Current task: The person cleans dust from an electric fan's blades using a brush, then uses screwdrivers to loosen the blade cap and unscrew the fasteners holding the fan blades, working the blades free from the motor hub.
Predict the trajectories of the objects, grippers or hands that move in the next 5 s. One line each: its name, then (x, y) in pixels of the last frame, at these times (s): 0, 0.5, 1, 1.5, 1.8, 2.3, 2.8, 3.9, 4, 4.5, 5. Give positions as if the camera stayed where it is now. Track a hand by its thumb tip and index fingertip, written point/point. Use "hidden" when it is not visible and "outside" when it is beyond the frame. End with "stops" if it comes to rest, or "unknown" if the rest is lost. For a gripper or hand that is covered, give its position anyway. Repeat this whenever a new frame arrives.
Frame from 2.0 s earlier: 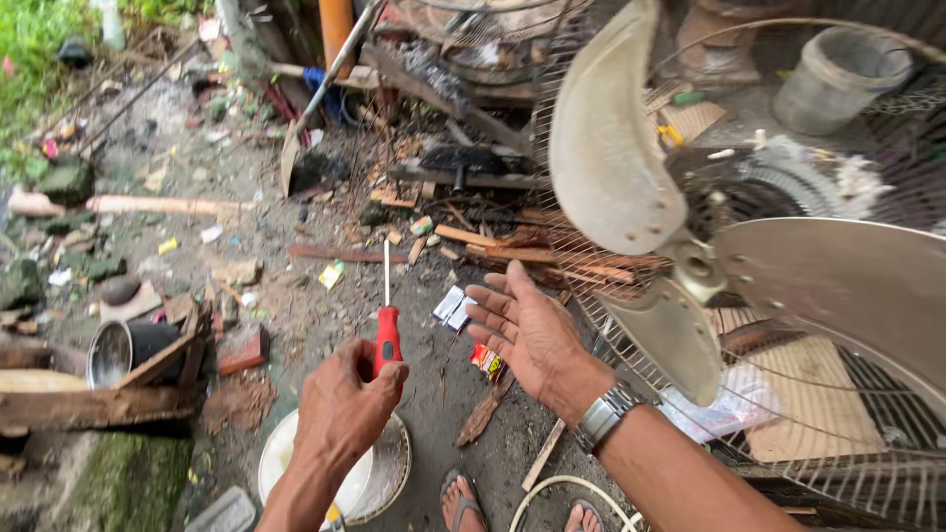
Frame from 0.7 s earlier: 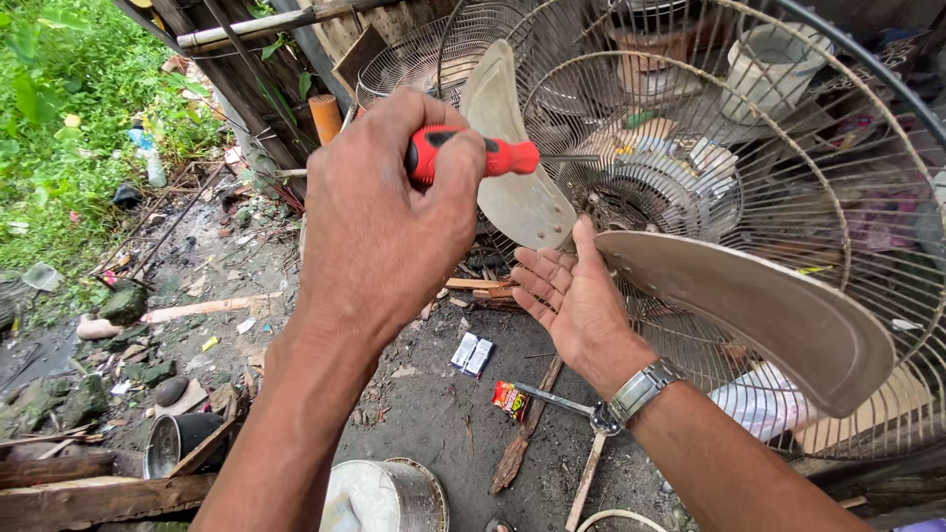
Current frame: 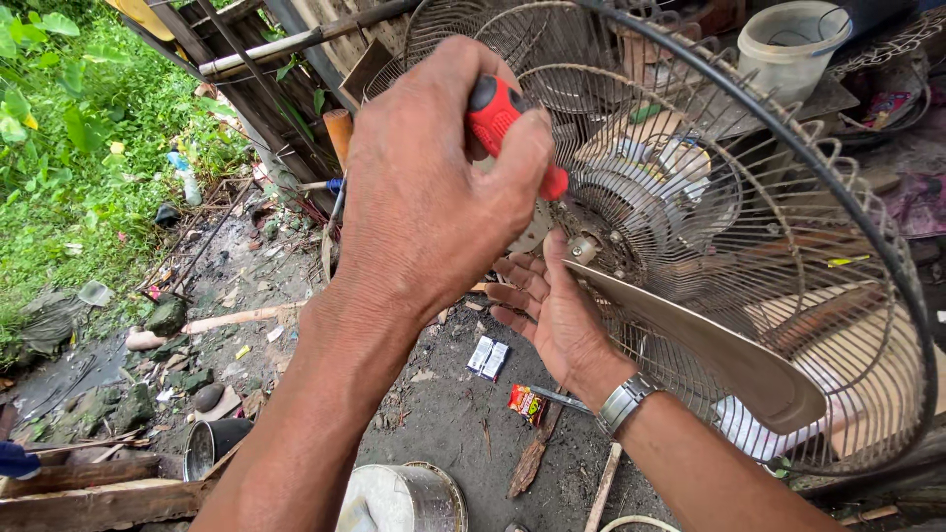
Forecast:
red-handled screwdriver: (544, 174) (553, 184) (560, 180) (569, 177) (554, 175) (556, 178) (559, 181) (557, 176) (557, 178) stops
left hand: (535, 120)/(498, 102) (549, 127)/(510, 110) (557, 121)/(527, 104) (588, 103)/(543, 71) (593, 92)/(549, 44) (589, 101)/(552, 80) (586, 107)/(556, 69) (565, 129)/(542, 72) (582, 127)/(537, 78) (585, 117)/(524, 57) (601, 116)/(522, 62)
right hand: (560, 236)/(511, 261) (550, 231)/(520, 263) (551, 240)/(529, 271) (550, 245)/(532, 272) (549, 247)/(532, 260) (554, 257)/(531, 269) (554, 255)/(530, 266) (553, 251)/(532, 261) (554, 251)/(531, 263) stops

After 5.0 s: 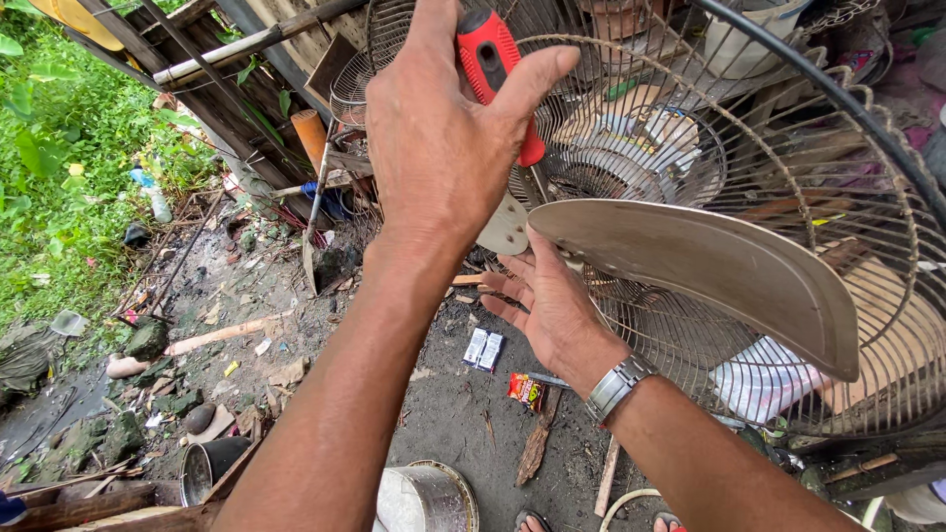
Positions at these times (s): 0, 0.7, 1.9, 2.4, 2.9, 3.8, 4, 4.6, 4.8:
red-handled screwdriver: (529, 143) (484, 285) (571, 259) (566, 260) (510, 318) (567, 298) (568, 297) (571, 310) (576, 307)
three-blade metal fan propeller: (544, 239) (559, 253) (591, 268) (593, 267) (604, 240) (602, 241) (597, 246) (598, 256) (602, 252)
left hand: (567, 59)/(477, 7) (545, 256)/(543, 217) (635, 270)/(588, 240) (618, 275)/(589, 249) (523, 208)/(519, 253) (512, 186)/(551, 205) (511, 187)/(549, 202) (508, 202)/(551, 215) (512, 200)/(552, 217)
right hand: (533, 227)/(513, 246) (522, 252)/(508, 255) (627, 248)/(610, 248) (628, 254)/(614, 249) (640, 245)/(641, 238) (632, 247)/(636, 241) (631, 231)/(630, 234) (631, 233)/(635, 245) (633, 230)/(639, 240)

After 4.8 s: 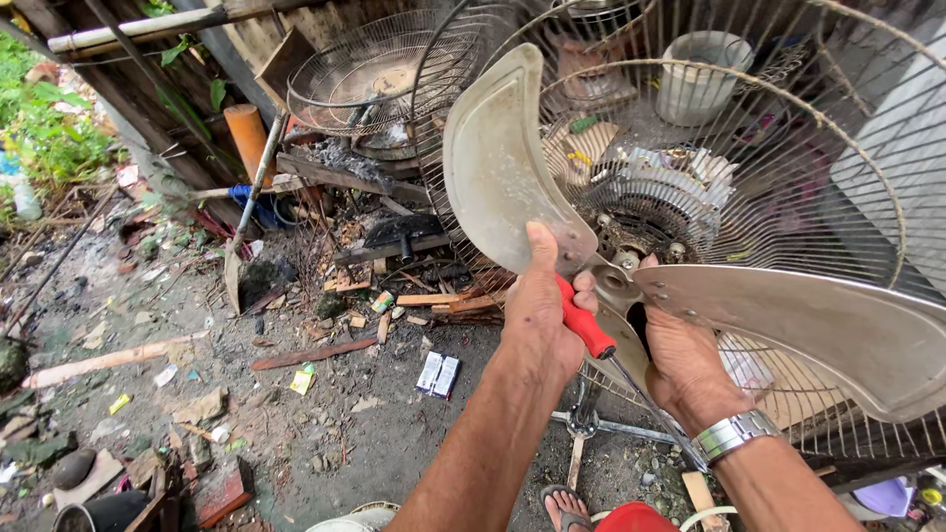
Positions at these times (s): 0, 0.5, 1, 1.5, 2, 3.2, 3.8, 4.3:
red-handled screwdriver: (593, 337) (573, 268) (517, 234) (504, 233) (479, 247) (489, 241) (576, 230) (583, 297)
three-blade metal fan propeller: (616, 282) (618, 286) (607, 290) (600, 289) (598, 287) (590, 288) (588, 292) (591, 295)
left hand: (532, 225)/(565, 244) (602, 274)/(577, 274) (623, 244)/(629, 216) (601, 251)/(605, 232) (616, 255)/(609, 225) (613, 262)/(599, 231) (579, 238)/(578, 242) (639, 307)/(610, 284)
right hand: (652, 263)/(642, 271) (641, 278)/(641, 272) (631, 306)/(624, 295) (629, 305)/(621, 297) (625, 304)/(622, 291) (619, 301)/(604, 293) (615, 307)/(602, 303) (619, 299)/(603, 297)

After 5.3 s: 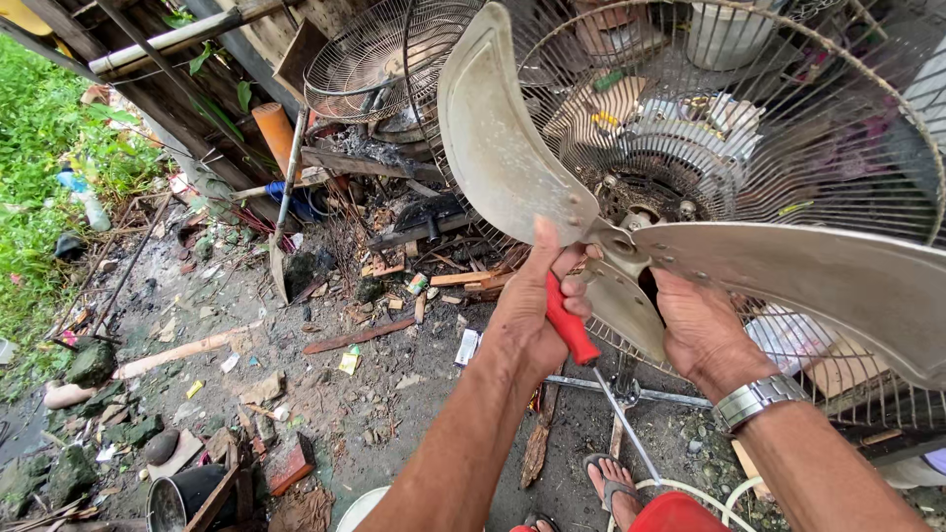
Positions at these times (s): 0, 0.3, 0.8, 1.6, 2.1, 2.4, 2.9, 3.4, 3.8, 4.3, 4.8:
red-handled screwdriver: (576, 340) (596, 313) (606, 312) (559, 310) (574, 123) (594, 93) (637, 8) (666, 28) (654, 35) (671, 89) (665, 70)
left hand: (545, 219)/(579, 235) (545, 191)/(574, 214) (546, 185)/(580, 208) (542, 157)/(552, 204) outside outside outside (734, 3)/outside (711, 14)/outside (723, 80)/(708, 44) (734, 6)/(738, 42)
right hand: (651, 252)/(646, 242) (668, 222)/(655, 228) (668, 235)/(659, 229) (667, 232)/(665, 230) (654, 258)/(655, 262) (654, 247)/(659, 234) (672, 219)/(662, 220) (671, 224)/(651, 227) (673, 225)/(637, 228) (656, 246)/(638, 247) (671, 229)/(658, 232)

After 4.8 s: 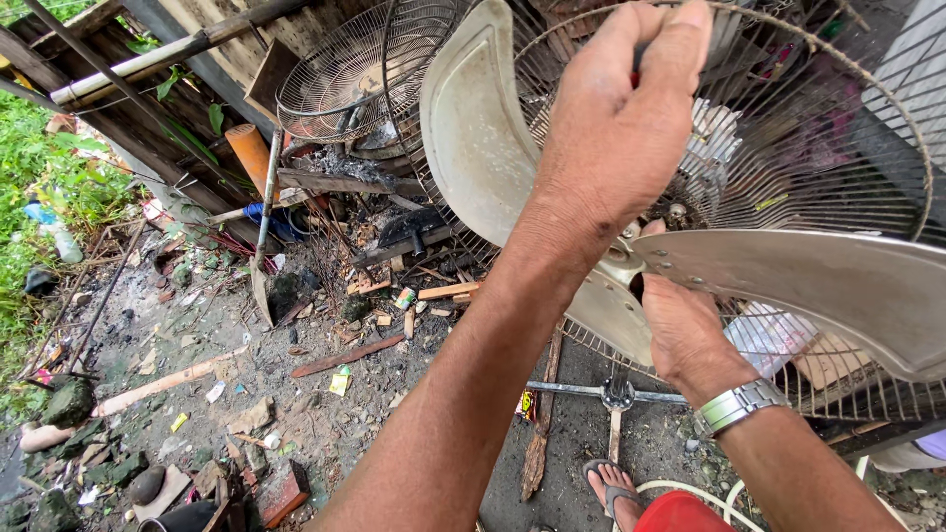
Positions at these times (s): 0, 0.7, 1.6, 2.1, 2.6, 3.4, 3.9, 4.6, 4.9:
red-handled screwdriver: (637, 74) (624, 64) (674, 60) (648, 148) (631, 89) (657, 107) (642, 52) (686, 55) (660, 82)
three-blade metal fan propeller: (618, 254) (629, 247) (620, 257) (624, 257) (625, 257) (638, 258) (639, 252) (627, 251) (628, 255)
left hand: (701, 7)/(708, 43) (677, 44)/(648, 61) (687, 71)/(694, 32) (741, 21)/(702, 109) (695, 24)/(658, 110) (740, 71)/(690, 115) (696, 24)/(659, 16) (778, 48)/(699, 50) (744, 54)/(678, 85)
right hand: (653, 231)/(640, 234) (661, 245)/(648, 242) (659, 238)/(635, 239) (658, 233)/(639, 235) (664, 245)/(647, 243) (649, 299)/(628, 288) (655, 259)/(631, 255) (659, 231)/(620, 237) (654, 237)/(628, 240)

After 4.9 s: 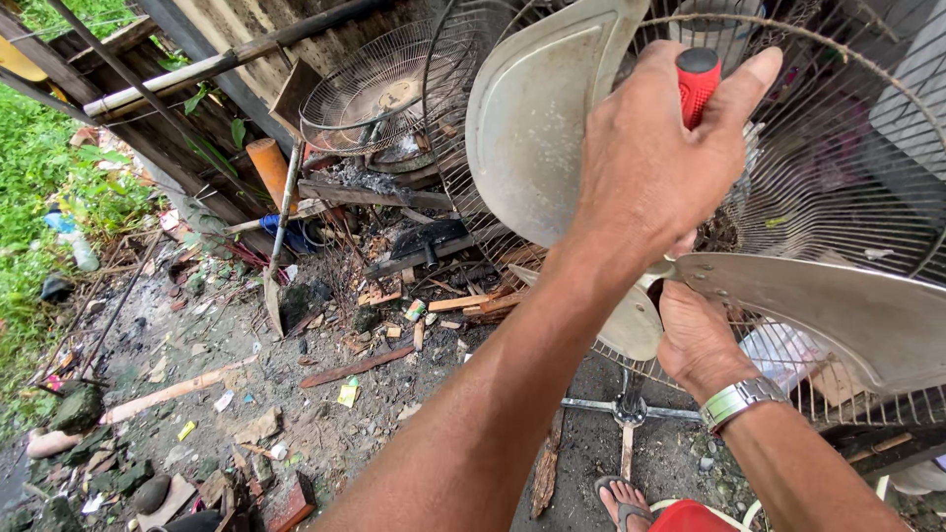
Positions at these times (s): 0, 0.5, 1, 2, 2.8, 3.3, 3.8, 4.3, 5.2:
red-handled screwdriver: (695, 92) (679, 94) (681, 148) (713, 57) (706, 136) (669, 120) (659, 141) (763, 166) (687, 75)
three-blade metal fan propeller: (650, 265) (649, 266) (642, 263) (638, 256) (639, 271) (634, 267) (633, 279) (650, 270) (634, 266)
left hand: (780, 63)/(710, 95) (755, 32)/(729, 124) (762, 98)/(754, 130) (754, 68)/outside (740, 148)/(704, 103) (746, 107)/(698, 115) (716, 129)/(673, 118) (832, 168)/(772, 111) (773, 69)/(686, 19)
right hand: (678, 246)/(649, 250) (676, 239)/(671, 250) (643, 266)/(654, 263) (673, 238)/(656, 243) (639, 258)/(651, 250) (667, 249)/(659, 260) (660, 255)/(652, 277) (645, 268)/(652, 265) (654, 279)/(651, 272)

